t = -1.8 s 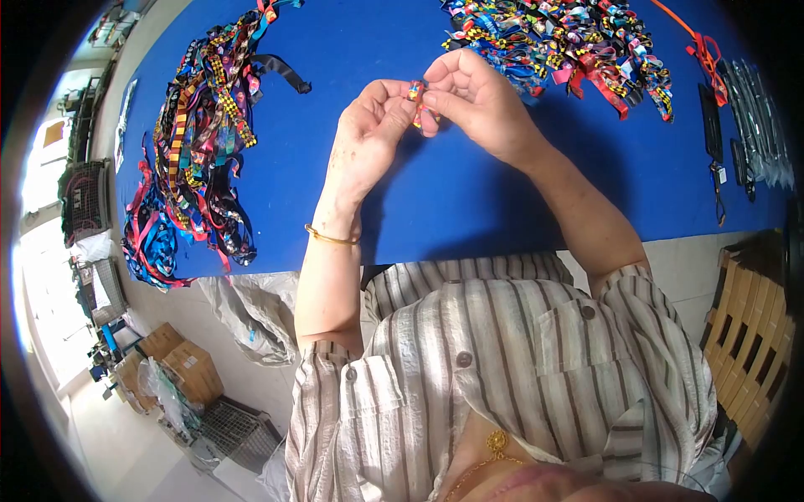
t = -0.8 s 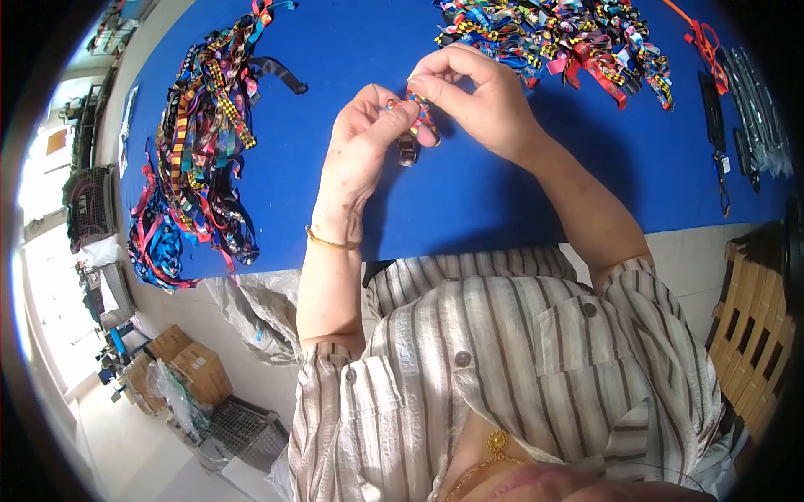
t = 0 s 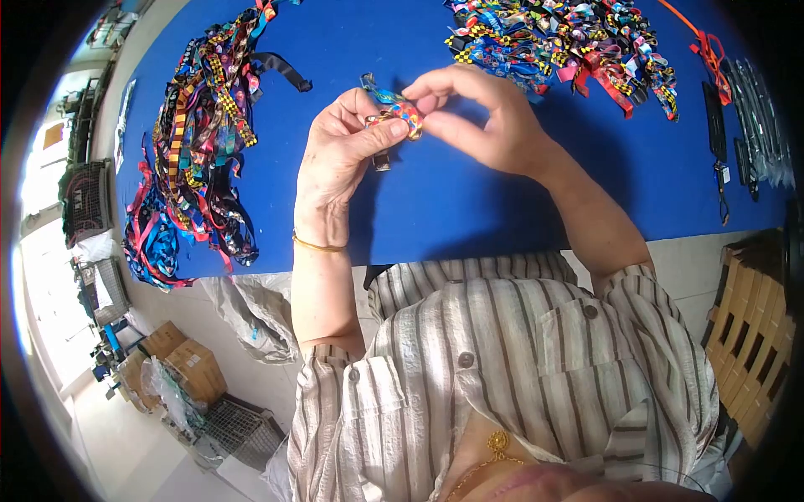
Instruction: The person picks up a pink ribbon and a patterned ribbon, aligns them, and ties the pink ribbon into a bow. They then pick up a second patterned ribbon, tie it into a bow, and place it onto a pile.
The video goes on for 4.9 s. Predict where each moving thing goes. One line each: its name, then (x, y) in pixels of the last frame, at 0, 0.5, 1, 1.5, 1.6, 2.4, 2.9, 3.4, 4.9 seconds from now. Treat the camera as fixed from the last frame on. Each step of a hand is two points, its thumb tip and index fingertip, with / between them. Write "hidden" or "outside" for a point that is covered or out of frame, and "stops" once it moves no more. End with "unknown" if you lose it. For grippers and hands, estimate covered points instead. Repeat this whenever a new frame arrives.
multicolored patterned ribbon: (400, 115) (416, 123) (424, 136) (426, 123) (427, 123) (427, 130) (423, 120) (430, 129) (410, 109)
left hand: (401, 125)/(378, 126) (422, 137)/(398, 131) (424, 151)/(394, 141) (419, 136)/(397, 132) (420, 135)/(398, 131) (422, 145)/(396, 140) (410, 121)/(394, 133) (415, 133)/(417, 141) (385, 115)/(366, 84)
right hand: (434, 122)/(419, 104) (441, 119)/(400, 100) (449, 101)/(446, 102) (439, 126)/(420, 110) (439, 127)/(422, 111) (438, 136)/(430, 117) (431, 133)/(424, 116) (426, 104)/(421, 123) (433, 85)/(433, 88)

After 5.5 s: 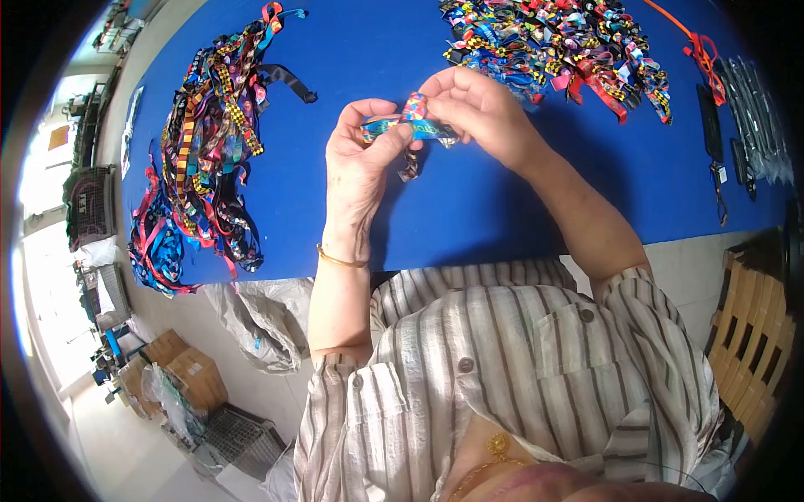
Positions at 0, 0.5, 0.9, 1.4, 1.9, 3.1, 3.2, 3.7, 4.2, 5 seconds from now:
multicolored patterned ribbon: (412, 125) (409, 130) (414, 134) (409, 135) (412, 133) (398, 124) (398, 124) (400, 139) (438, 162) (409, 147)
left hand: (405, 126)/(394, 105) (402, 128)/(392, 108) (412, 133)/(400, 114) (410, 138)/(392, 116) (396, 125)/(394, 112) (384, 121)/(388, 121) (384, 122)/(388, 123) (396, 135)/(394, 134) (429, 148)/(428, 150) (408, 141)/(404, 137)
right hand: (431, 102)/(427, 102) (428, 115)/(421, 116) (428, 111)/(429, 109) (439, 102)/(436, 94) (418, 118)/(412, 118) (412, 129)/(406, 112) (413, 132)/(406, 115) (414, 129)/(405, 117) (417, 129)/(416, 134) (420, 135)/(415, 131)

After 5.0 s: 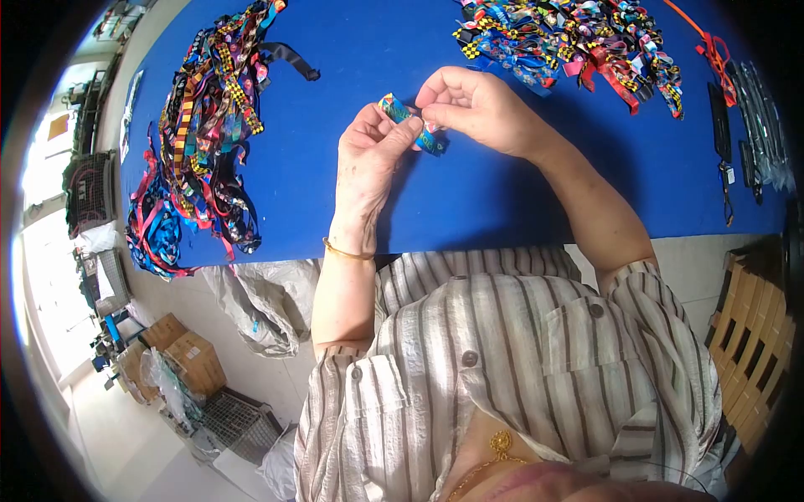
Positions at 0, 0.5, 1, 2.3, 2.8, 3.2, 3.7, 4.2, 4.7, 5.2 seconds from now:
multicolored patterned ribbon: (416, 124) (416, 129) (439, 128) (409, 112) (416, 109) (420, 106) (419, 107) (418, 111) (418, 108) (413, 102)
left hand: (415, 118)/(410, 114) (413, 126)/(406, 116) (436, 122)/(430, 111) (398, 112)/(402, 117) (409, 112)/(416, 112) (390, 110)/(405, 109) (389, 104)/(405, 109) (398, 111)/(401, 107) (389, 94)/(410, 115) (373, 95)/(406, 118)
right hand: (428, 112)/(422, 108) (436, 108)/(429, 96) (433, 98)/(429, 97) (436, 103)/(424, 81) (434, 92)/(416, 85) (442, 81)/(424, 74) (443, 89)/(422, 74) (431, 90)/(423, 84) (430, 86)/(428, 107) (436, 77)/(427, 96)

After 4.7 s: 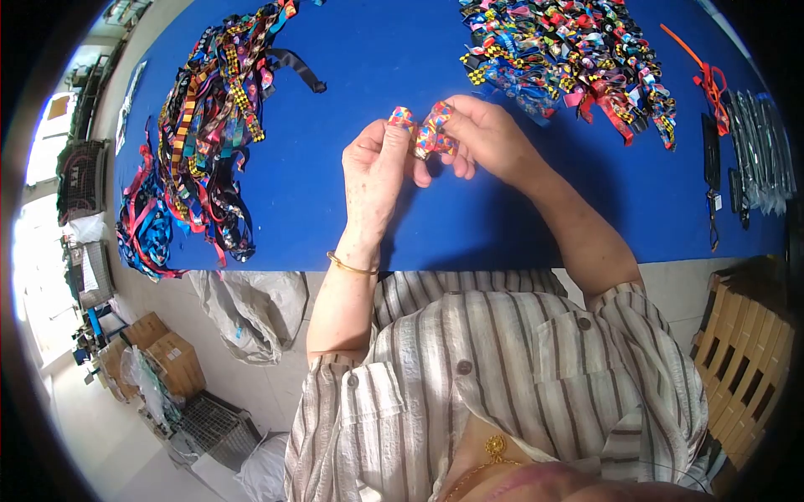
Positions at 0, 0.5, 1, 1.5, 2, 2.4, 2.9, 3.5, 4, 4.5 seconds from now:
multicolored patterned ribbon: (426, 133) (422, 127) (424, 126) (425, 137) (431, 132) (439, 140) (431, 142) (444, 121) (444, 126) (424, 118)
left hand: (400, 118)/(418, 140) (384, 117)/(414, 142) (386, 118)/(417, 139) (385, 116)/(421, 141) (393, 122)/(423, 138) (396, 112)/(431, 141) (396, 112)/(428, 136) (412, 121)/(437, 123) (444, 126)/(450, 130) (430, 123)/(428, 125)
right hand: (439, 112)/(434, 132) (447, 104)/(434, 122) (454, 102)/(428, 119) (450, 117)/(431, 120) (470, 97)/(446, 119) (467, 118)/(443, 125) (458, 138)/(450, 133) (475, 95)/(455, 114) (469, 102)/(452, 119) (446, 118)/(444, 124)

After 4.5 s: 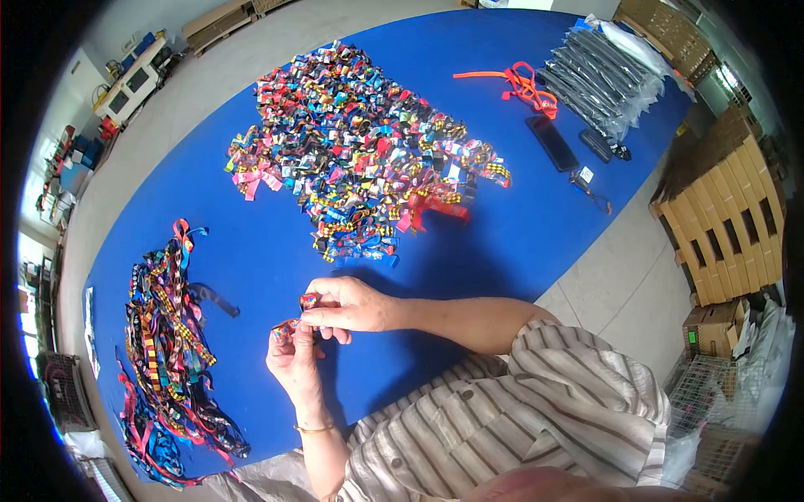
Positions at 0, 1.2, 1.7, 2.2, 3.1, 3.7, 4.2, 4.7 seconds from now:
multicolored patterned ribbon: (297, 321) (298, 320) (306, 325) (298, 322) (299, 321) (300, 322) (307, 323) (313, 327)
left hand: (301, 322)/(304, 322) (293, 320)/(300, 331) (303, 323)/(307, 338) (295, 321)/(301, 336) (300, 323)/(302, 325) (301, 327)/(302, 333) (307, 325)/(310, 338) (300, 327)/(295, 345)
right hand: (307, 316)/(312, 317) (310, 303)/(304, 298) (314, 310)/(304, 306) (308, 305)/(307, 304) (305, 312)/(314, 313) (300, 313)/(306, 317) (310, 318)/(320, 320) (318, 316)/(326, 311)

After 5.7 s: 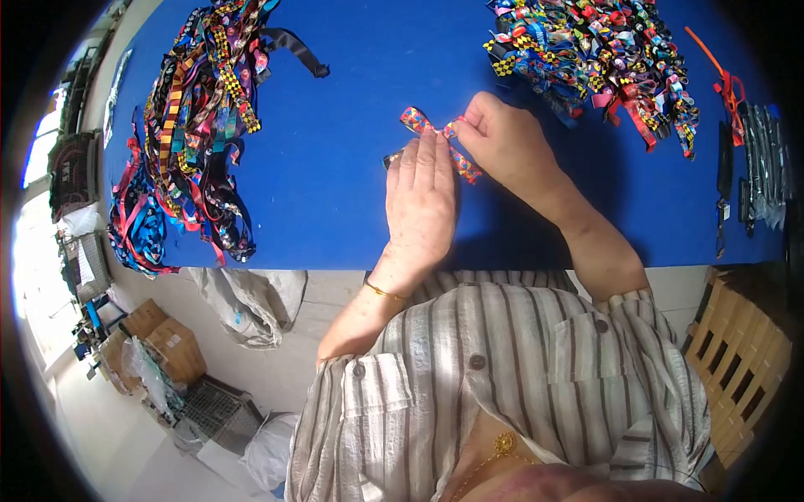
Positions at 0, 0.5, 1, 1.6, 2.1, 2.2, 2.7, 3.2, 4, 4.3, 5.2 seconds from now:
left hand: (437, 178)/(442, 136) (440, 180)/(439, 138) (439, 179)/(439, 137) (441, 185)/(435, 141) (440, 187)/(436, 144) (441, 187)/(438, 144) (442, 189)/(435, 147) (442, 190)/(438, 146) (445, 189)/(448, 142) (415, 190)/(433, 146) (354, 78)/(363, 71)
right hand: (460, 121)/(477, 123) (411, 115)/(413, 108) (441, 107)/(454, 98) (455, 125)/(463, 110) (443, 127)/(450, 118) (441, 126)/(448, 119) (438, 129)/(448, 118) (440, 130)/(450, 119) (493, 155)/(505, 153) (489, 154)/(502, 152) (480, 150)/(495, 147)

